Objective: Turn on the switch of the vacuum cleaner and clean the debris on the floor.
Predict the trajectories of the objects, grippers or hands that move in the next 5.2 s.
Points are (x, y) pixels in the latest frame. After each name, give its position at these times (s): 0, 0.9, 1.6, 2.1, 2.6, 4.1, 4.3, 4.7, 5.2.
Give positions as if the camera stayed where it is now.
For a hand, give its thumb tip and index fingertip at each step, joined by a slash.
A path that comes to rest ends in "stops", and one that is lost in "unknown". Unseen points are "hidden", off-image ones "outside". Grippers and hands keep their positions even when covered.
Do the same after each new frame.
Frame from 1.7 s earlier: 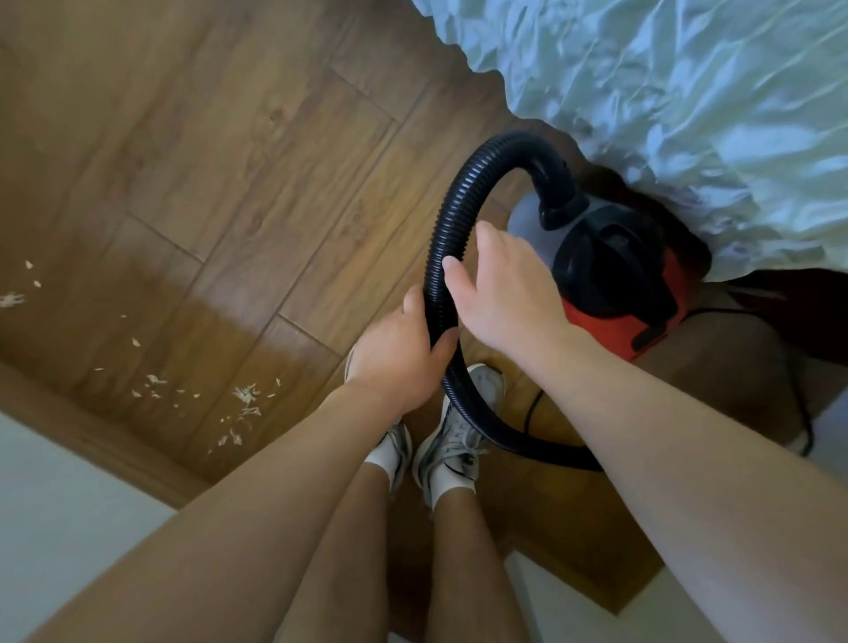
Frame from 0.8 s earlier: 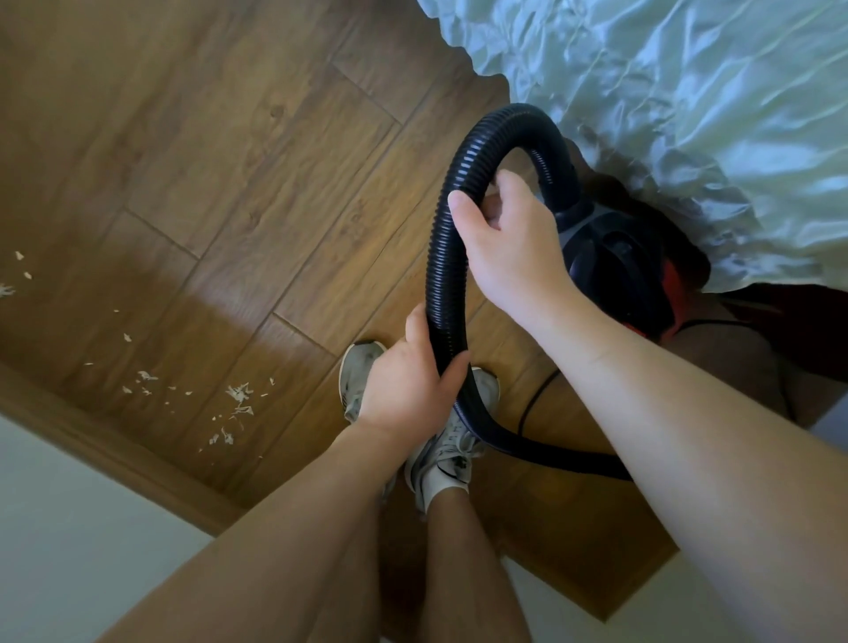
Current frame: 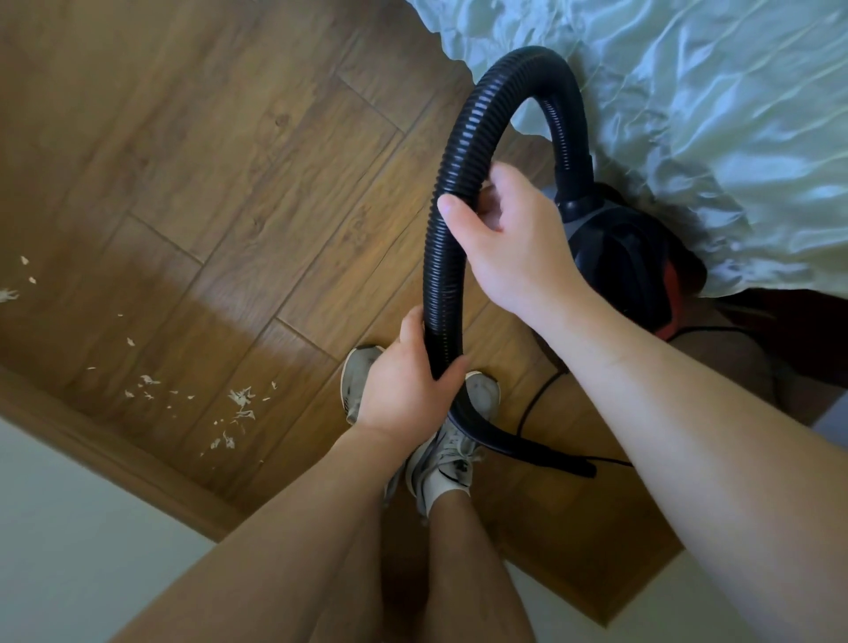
black ribbed vacuum cleaner hose: (445, 252) (440, 197) (414, 157) (356, 75) (284, 28) (213, 117) (233, 200) (265, 271) (271, 291)
left hand: (466, 351)/(431, 305) (455, 330)/(417, 278) (413, 295)/(381, 245) (359, 245)/(319, 174) (277, 176)/(237, 88) outside/(52, 100) (20, 80)/(39, 114) (51, 123)/(53, 142) (33, 135)/(31, 143)
right hand: (444, 196)/(457, 206) (422, 186)/(437, 188) (411, 183)/(461, 115) (334, 133)/outside (273, 97)/(243, 1) (179, 156)/(234, 105) (234, 242)/(266, 183) (287, 303)/(315, 253) (285, 316)/(314, 272)

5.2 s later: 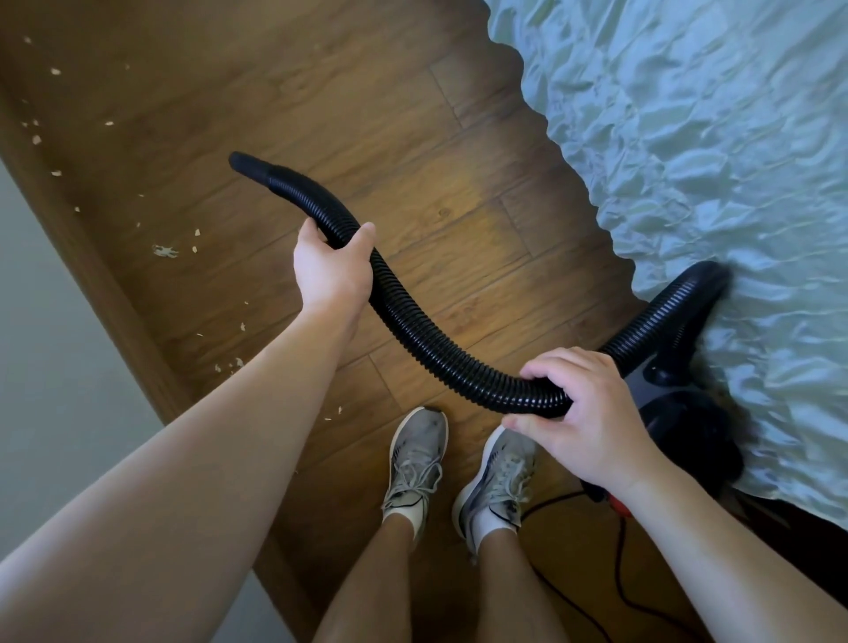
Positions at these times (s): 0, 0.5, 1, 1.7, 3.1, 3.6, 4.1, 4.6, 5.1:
black ribbed vacuum cleaner hose: (484, 387) (469, 407) (539, 519) (576, 543) (582, 533) (589, 554) (586, 582) (537, 480) (500, 438)
left hand: (366, 223)/(353, 220) (376, 250)/(324, 209) (500, 366)/(479, 290) (572, 444)/(580, 381) (570, 466)/(573, 410) (578, 471)/(580, 410) (583, 485)/(571, 415) (555, 485)/(538, 403) (522, 459)/(488, 377)
right hand: (503, 416)/(516, 386) (501, 430)/(507, 383) (622, 468)/(641, 428) (695, 528)/(718, 511) (666, 502)/(699, 491) (686, 523)/(720, 507) (707, 469)/(749, 443) (579, 358)/(614, 323) (492, 318)/(508, 285)

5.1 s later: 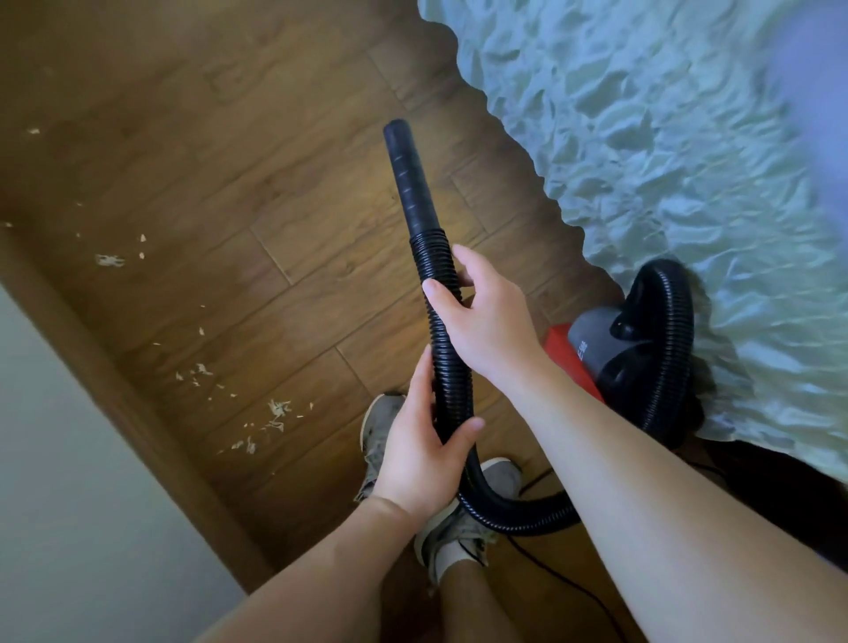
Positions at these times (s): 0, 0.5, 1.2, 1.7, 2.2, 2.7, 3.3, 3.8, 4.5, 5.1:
black ribbed vacuum cleaner hose: (454, 398) (398, 375) (377, 390) (385, 432) (402, 455) (426, 460) (421, 467) (406, 467) (389, 495) (361, 487)
left hand: (478, 417)/(438, 340) (406, 366)/(367, 311) (369, 377)/(321, 353) (366, 419)/(318, 400) (375, 444)/(332, 436) (395, 455)/(363, 449) (378, 467)/(355, 462) (362, 467)/(338, 464) (352, 500)/(329, 502) (321, 486)/(291, 488)
right hand: (433, 278)/(448, 246) (325, 251)/(343, 212) (297, 335)/(289, 289) (299, 388)/(285, 349) (314, 425)/(300, 393) (339, 437)/(330, 410) (332, 451)/(322, 427) (316, 453)/(307, 429) (304, 495)/(295, 477) (278, 470)/(274, 450)

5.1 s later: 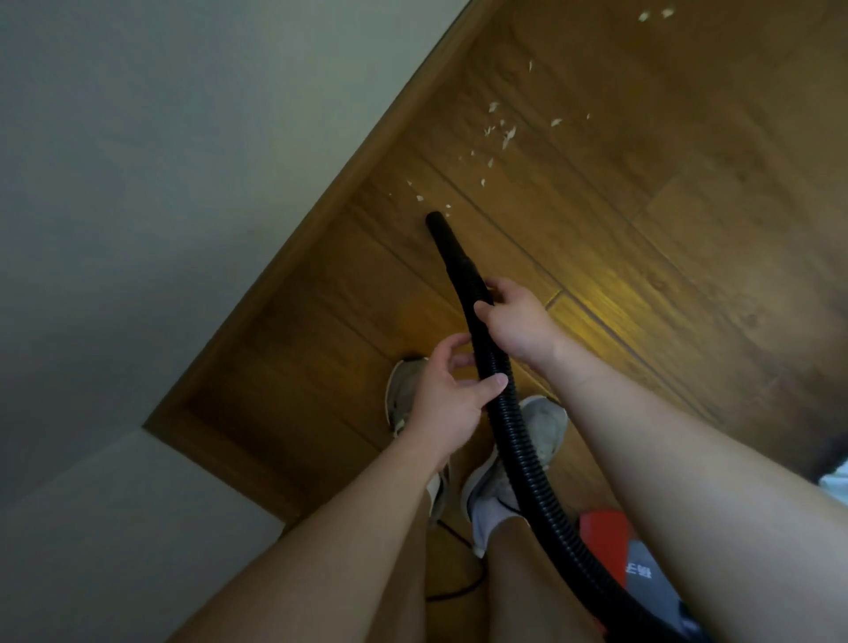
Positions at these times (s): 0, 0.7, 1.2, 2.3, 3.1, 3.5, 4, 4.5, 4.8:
black ribbed vacuum cleaner hose: (507, 424) (507, 388) (503, 390) (559, 389) (579, 324) (588, 306) (626, 318) (661, 308) (649, 283)
left hand: (503, 378)/(478, 335) (496, 336)/(468, 299) (495, 337)/(469, 296) (569, 332)/(551, 286) (586, 266)/(568, 219) (598, 250)/(584, 201) (653, 261)/(633, 217) (691, 253)/(672, 206) (671, 226)/(661, 175)
right hand: (478, 302)/(482, 279) (465, 264)/(459, 247) (466, 267)/(467, 245) (554, 256)/(556, 239) (562, 197)/(557, 185) (580, 185)/(565, 160) (640, 195)/(624, 173) (671, 182)/(661, 160) (646, 159)/(639, 138)

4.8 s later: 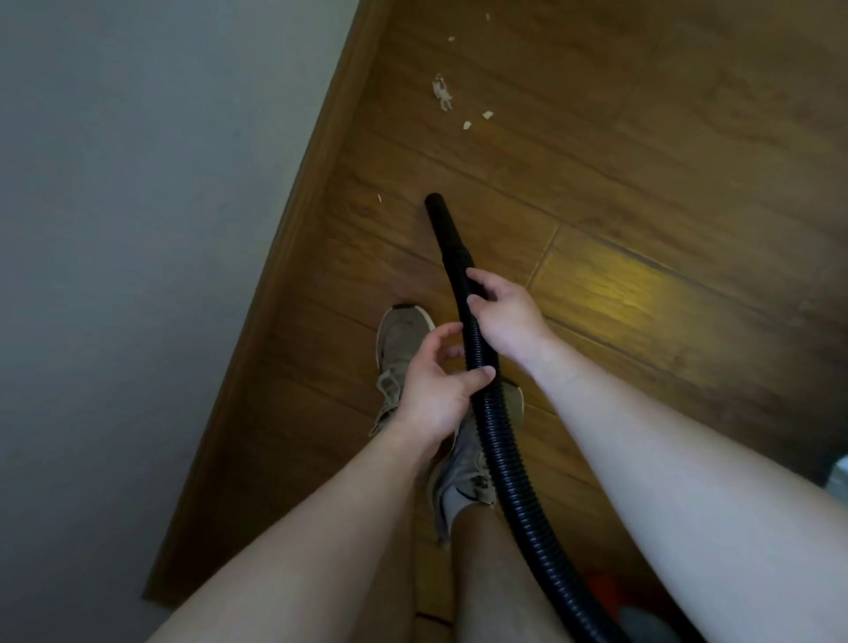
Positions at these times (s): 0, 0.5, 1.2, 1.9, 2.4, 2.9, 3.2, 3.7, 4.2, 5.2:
black ribbed vacuum cleaner hose: (493, 422) (450, 390) (509, 334) (537, 335) (516, 310) (510, 257) (522, 231) (563, 206) (567, 151) (521, 110)
left hand: (491, 371)/(471, 324) (443, 347)/(419, 303) (518, 291)/(498, 246) (546, 293)/(521, 250) (522, 269)/(497, 230) (516, 215)/(492, 173) (534, 182)/(512, 138) (577, 153)/(549, 112) (583, 105)/(542, 64) (529, 64)/(494, 40)
right hand: (471, 293)/(467, 266) (416, 275)/(422, 253) (489, 220)/(503, 213) (515, 227)/(524, 214) (492, 207)/(502, 197) (487, 153)/(499, 147) (506, 120)/(519, 118) (536, 91)/(541, 94) (528, 43)/(533, 48) (485, 2)/(486, 24)

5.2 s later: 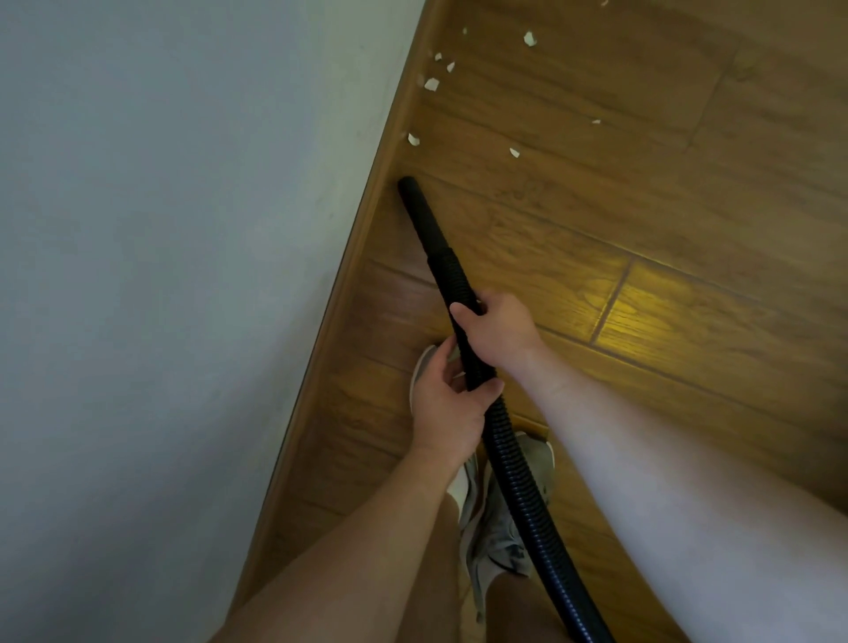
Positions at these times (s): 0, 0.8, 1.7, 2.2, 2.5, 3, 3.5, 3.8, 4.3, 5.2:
black ribbed vacuum cleaner hose: (496, 418) (552, 397) (641, 382) (588, 357) (557, 351) (538, 315) (535, 295) (544, 298) (557, 257) (698, 238)
left hand: (501, 382)/(466, 335) (565, 354)/(534, 302) (680, 337)/(636, 278) (604, 310)/(570, 261) (570, 303)/(524, 259) (550, 267)/(513, 222) (547, 241)/(514, 195) (555, 244)/(513, 204) (571, 196)/(531, 155) (738, 167)/(682, 125)
right hand: (455, 299)/(458, 304) (525, 266)/(524, 276) (643, 242)/(630, 251) (558, 224)/(552, 238) (520, 218)/(516, 233) (500, 185)/(496, 197) (501, 162)/(499, 180) (503, 167)/(501, 180) (520, 118)/(518, 141) (681, 92)/(664, 115)

